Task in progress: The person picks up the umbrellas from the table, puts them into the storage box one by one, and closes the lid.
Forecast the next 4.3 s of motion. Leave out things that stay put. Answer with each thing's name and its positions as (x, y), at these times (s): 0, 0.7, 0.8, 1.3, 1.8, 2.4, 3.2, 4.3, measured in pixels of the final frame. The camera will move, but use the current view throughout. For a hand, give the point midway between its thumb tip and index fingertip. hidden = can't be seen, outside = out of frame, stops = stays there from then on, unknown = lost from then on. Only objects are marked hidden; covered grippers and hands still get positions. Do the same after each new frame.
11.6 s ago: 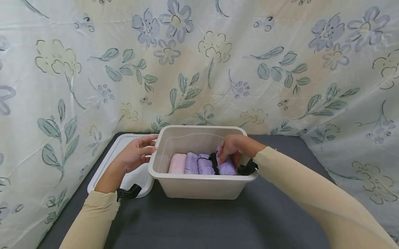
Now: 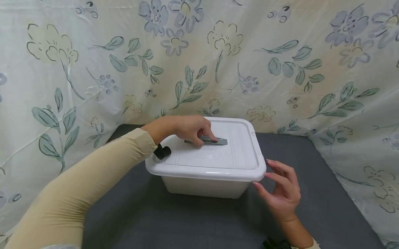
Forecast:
left hand: (211, 144) (213, 145) (213, 145) (208, 145) (187, 134) (172, 129) unknown
right hand: (261, 180) (255, 179) (255, 179) (254, 179) (254, 179) (254, 178) stops

